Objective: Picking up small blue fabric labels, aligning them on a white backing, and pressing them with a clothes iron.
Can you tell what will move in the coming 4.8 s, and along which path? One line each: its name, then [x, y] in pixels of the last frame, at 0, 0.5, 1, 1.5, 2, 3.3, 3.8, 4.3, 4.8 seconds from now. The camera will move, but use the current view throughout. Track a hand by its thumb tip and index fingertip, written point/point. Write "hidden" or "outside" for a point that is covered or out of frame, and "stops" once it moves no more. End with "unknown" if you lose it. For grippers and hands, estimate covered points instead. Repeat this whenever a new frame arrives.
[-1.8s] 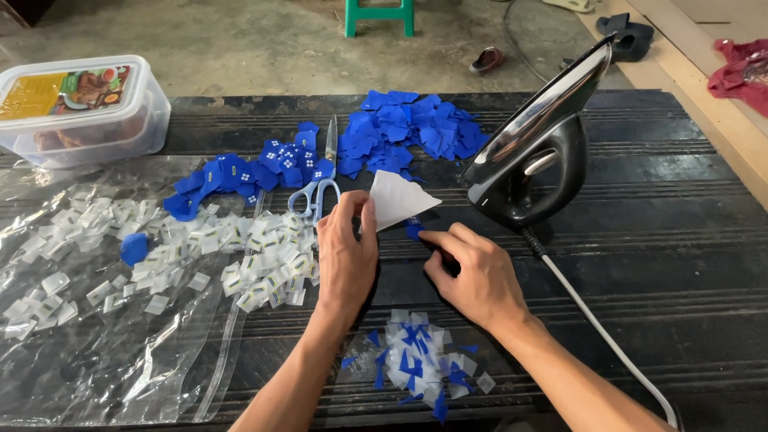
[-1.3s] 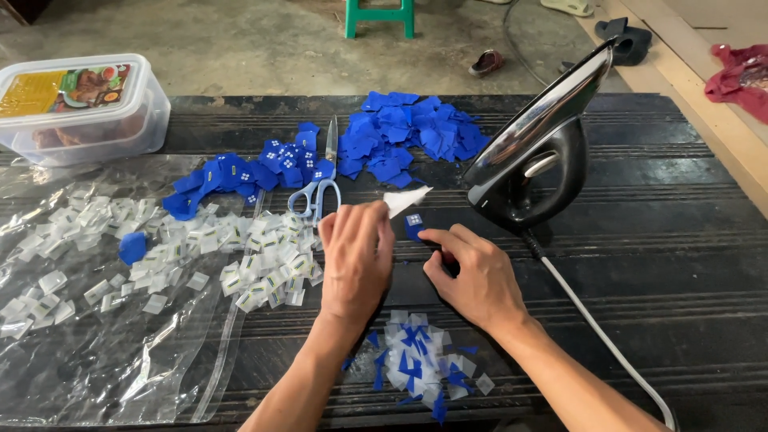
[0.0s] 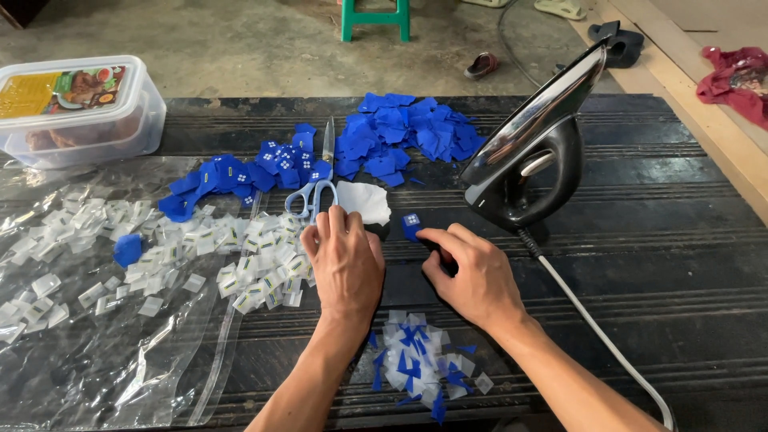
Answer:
clear backing film square: [412, 220] [412, 220] [416, 223] [422, 227] [421, 226] [421, 227] [422, 228] [428, 234] [434, 353]
left hand: [358, 235]/[359, 236] [395, 227]/[384, 211] [416, 241]/[407, 224] [412, 247]/[416, 228] [414, 236]/[420, 214] [409, 230]/[419, 220] [408, 229]/[419, 221] [398, 225]/[410, 214] [394, 223]/[407, 213]
right hand: [435, 255]/[418, 238] [434, 253]/[420, 238] [421, 240]/[420, 226] [414, 238]/[424, 226] [427, 234]/[438, 224] [419, 239]/[423, 231] [420, 237]/[423, 231] [432, 234]/[434, 230] [436, 354]/[430, 343]

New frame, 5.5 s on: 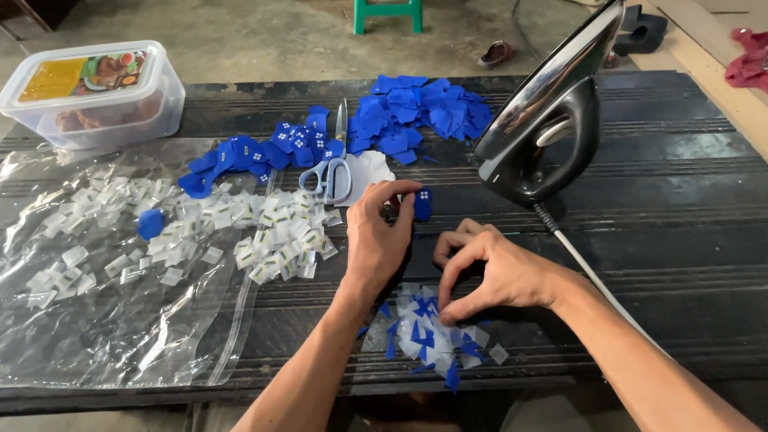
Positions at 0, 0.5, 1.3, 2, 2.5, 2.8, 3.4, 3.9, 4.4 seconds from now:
blue fabric label with white logo: [422, 204] [374, 175] hidden hidden hidden hidden hidden hidden hidden
clear backing film square: [440, 319] [430, 304] hidden hidden hidden hidden hidden hidden hidden
plain blue fabric label: hidden hidden hidden [423, 186] [422, 183] [421, 186] [419, 193] [417, 199] [414, 201]
plain blue fabric label: hidden hidden hidden [423, 180] [422, 177] [422, 177] [415, 169] stops
left hand: [407, 196]/[421, 187] [362, 169]/[371, 158] [398, 172]/[405, 156] [418, 200]/[421, 185] [409, 215]/[420, 186] [409, 214]/[417, 185] [401, 216]/[407, 167] [391, 215]/[397, 201] [392, 214]/[397, 201]
right hand: [438, 325]/[444, 307] [433, 313]/[437, 299] [428, 276]/[438, 282] [444, 224]/[444, 243] [424, 207]/[423, 194] [426, 206]/[423, 196] [431, 203]/[426, 200] [426, 209]/[424, 208] [423, 209]/[421, 207]

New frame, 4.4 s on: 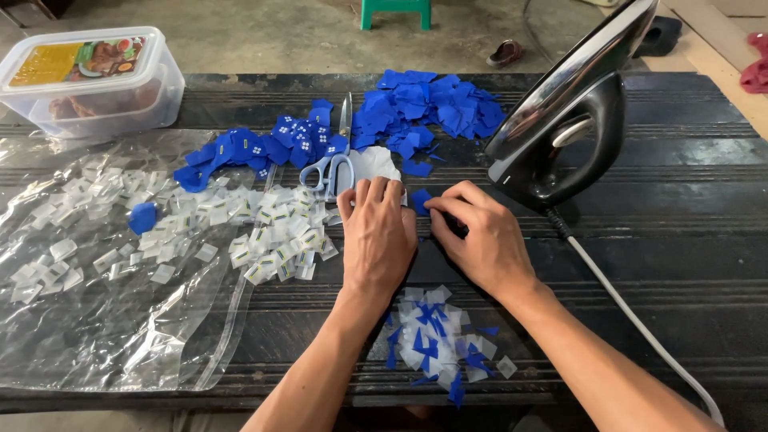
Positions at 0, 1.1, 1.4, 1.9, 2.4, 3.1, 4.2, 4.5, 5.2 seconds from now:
left hand: [396, 214]/[401, 201] [398, 214]/[403, 202] [397, 214]/[404, 200] [293, 208]/[286, 197] [267, 264]/[261, 230] [249, 220]/[256, 207] [257, 211]/[262, 191] [268, 240]/[265, 211] [264, 220]/[272, 214]

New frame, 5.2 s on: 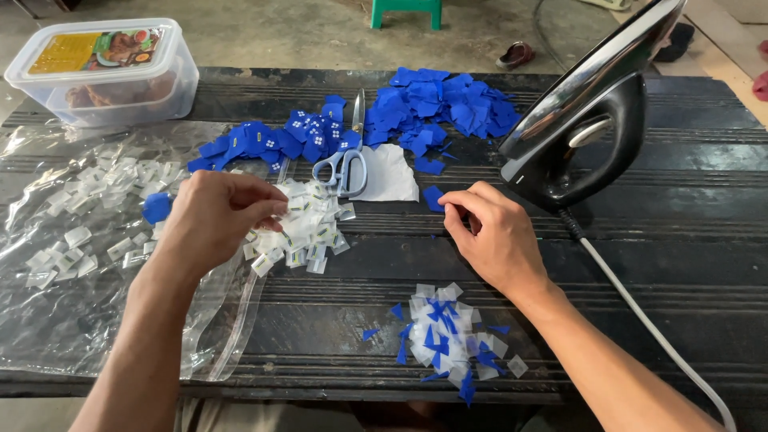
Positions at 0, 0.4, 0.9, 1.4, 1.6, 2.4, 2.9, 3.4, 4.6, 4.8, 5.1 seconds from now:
plain blue fabric label: [433, 198] [434, 198] [440, 201] [440, 201] [440, 201] [448, 203] [447, 208] [449, 210] [447, 208] stops
clear logo transfer square: hidden [281, 194] [422, 190] [447, 192] [448, 197] [465, 194] [460, 198] [448, 196] [440, 195] stops
left hand: [277, 213]/[285, 207] [273, 196]/[280, 190] [425, 192]/[428, 180] [447, 199]/[443, 162] [445, 207]/[452, 180] [445, 208]/[444, 204] [454, 221]/[464, 192] [443, 205]/[456, 190] [442, 208]/[435, 202] stops
right hand: [444, 206]/[442, 205] [444, 205]/[443, 204] [459, 194]/[449, 195] [454, 191]/[451, 187] [452, 191]/[449, 188] [463, 198]/[470, 197] [455, 202]/[467, 200] [453, 204]/[459, 195] [447, 197]/[444, 195] [448, 195]/[447, 194] [456, 185]/[452, 180]

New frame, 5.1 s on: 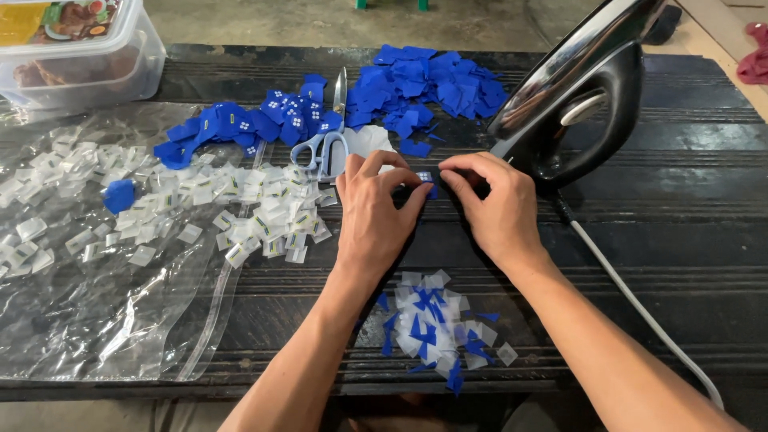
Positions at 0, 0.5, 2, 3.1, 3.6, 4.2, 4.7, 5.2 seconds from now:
left hand: [428, 188]/[419, 189] [426, 196]/[421, 193] [429, 194]/[425, 192] [430, 196]/[419, 161] [430, 196]/[418, 161] [429, 199]/[417, 163] [427, 195]/[424, 192] [428, 195]/[426, 195]
right hand: [443, 166]/[438, 161] [427, 180]/[426, 169] [430, 181]/[435, 168] [439, 181]/[436, 167] [435, 175]/[435, 170] [434, 169]/[431, 164] [431, 177]/[426, 166] [445, 167]/[438, 157]

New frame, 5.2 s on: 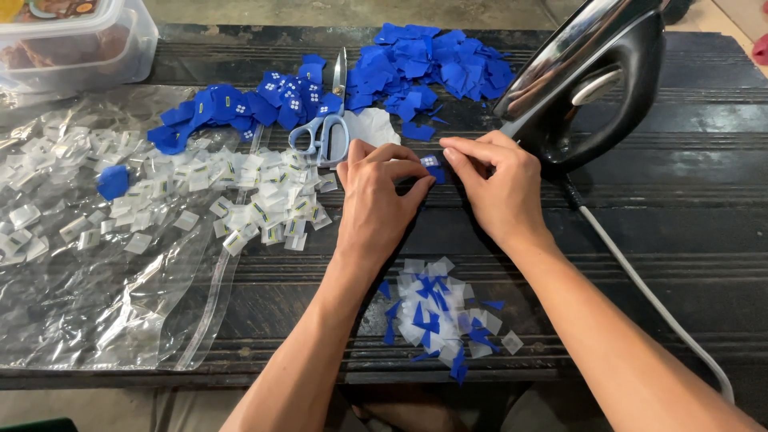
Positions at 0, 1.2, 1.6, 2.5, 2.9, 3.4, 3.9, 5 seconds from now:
white paper sheet: [371, 127] [371, 127] [371, 127] [371, 127] [371, 127] [371, 127] [371, 127] [429, 144]
left hand: [431, 179]/[429, 179] [422, 184]/[426, 187] [426, 176]/[427, 187] [424, 173]/[426, 189] [422, 171]/[426, 186] [423, 171]/[426, 186] [424, 168]/[428, 186] [435, 173]/[446, 160]
right hand: [449, 150]/[441, 139] [433, 163]/[428, 151] [449, 155]/[445, 144] [441, 164]/[439, 150] [445, 155]/[444, 144] [442, 161]/[440, 151] [441, 157]/[442, 148] [478, 124]/[451, 124]

